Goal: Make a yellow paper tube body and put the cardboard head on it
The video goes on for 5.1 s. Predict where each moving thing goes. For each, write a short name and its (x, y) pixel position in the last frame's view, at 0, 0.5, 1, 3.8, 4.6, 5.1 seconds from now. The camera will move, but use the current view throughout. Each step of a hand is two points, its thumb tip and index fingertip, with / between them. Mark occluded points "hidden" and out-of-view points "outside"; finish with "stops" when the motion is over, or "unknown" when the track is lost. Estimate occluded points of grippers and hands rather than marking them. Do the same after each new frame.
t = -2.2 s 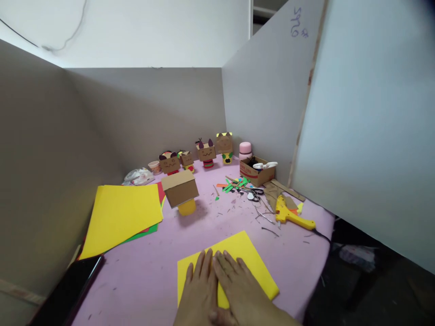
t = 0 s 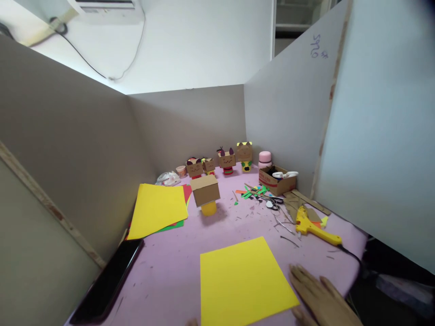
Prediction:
yellow paper sheet: (243, 281) (243, 281) (243, 270) hidden (231, 207) (235, 224)
right hand: (292, 314)/(279, 281) (309, 266)/(314, 301) unknown

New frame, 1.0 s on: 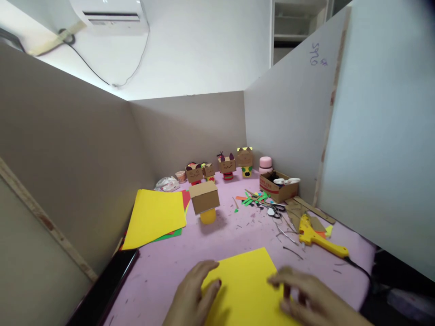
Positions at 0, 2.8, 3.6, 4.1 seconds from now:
yellow paper sheet: (245, 290) hidden (231, 217) (235, 234)

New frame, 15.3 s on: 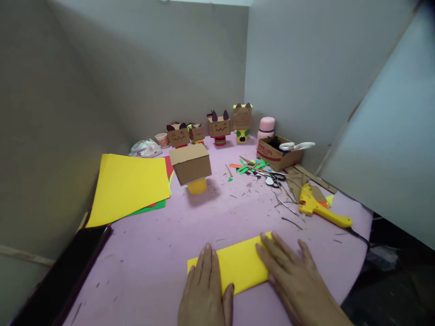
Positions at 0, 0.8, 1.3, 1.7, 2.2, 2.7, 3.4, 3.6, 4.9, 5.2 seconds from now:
yellow paper sheet: (236, 266) (238, 266) (238, 269) (238, 269) (238, 269) (235, 266) (237, 262) (231, 242) (238, 204) (238, 202)
left hand: (225, 281)/(216, 254) (225, 282)/(214, 253) (179, 304)/(179, 270) (226, 325)/(220, 281) (221, 325)/(218, 281) (220, 296)/(219, 284) (216, 303)/(226, 292) (244, 296)/(256, 292) (244, 285)/(253, 292) (247, 288)/(254, 295)
right hand: (272, 271)/(253, 252) (275, 316)/(267, 265) outside/(267, 287) outside/(264, 286) (278, 325)/(265, 283) (274, 288)/(259, 270) (269, 268)/(254, 267) (264, 228)/(256, 219) (247, 212)/(241, 213) (249, 211)/(242, 211)

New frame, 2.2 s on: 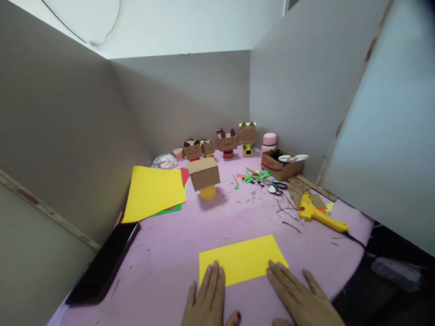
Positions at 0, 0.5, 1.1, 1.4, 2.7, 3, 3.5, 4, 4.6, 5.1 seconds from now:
yellow paper sheet: (241, 260) (240, 258) (240, 252) (236, 235) (242, 206) (243, 204) (243, 204) (243, 204) (242, 206) (242, 208)
left hand: (228, 309)/(225, 272) (226, 277)/(226, 270) (222, 275)/(231, 268) (245, 273)/(253, 270) (249, 279)/(256, 284) (250, 278)/(256, 285) (253, 285)/(261, 288) (253, 285)/(264, 287) (256, 282)/(262, 284) (252, 286)/(260, 286)
right hand: (278, 313)/(267, 276) (273, 278)/(260, 263) (267, 259)/(255, 258) (262, 224)/(256, 217) (250, 212)/(245, 214) (251, 211)/(246, 212) (251, 211)/(245, 213) (252, 211)/(246, 211) (251, 213)/(245, 214) (250, 213)/(246, 216)

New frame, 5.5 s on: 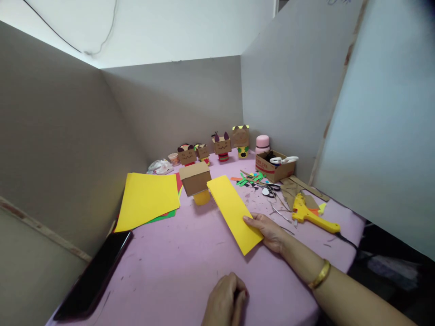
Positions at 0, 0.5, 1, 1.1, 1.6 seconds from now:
yellow paper sheet: (234, 213) (234, 214) (230, 218) (227, 222) (223, 232)
left hand: (241, 291)/(245, 300) (251, 287)/(257, 294) unknown
right hand: (242, 219)/(237, 220) (241, 220)/(236, 222) (239, 224)/(231, 226) (236, 228)/(228, 230) (228, 217)/(223, 230)

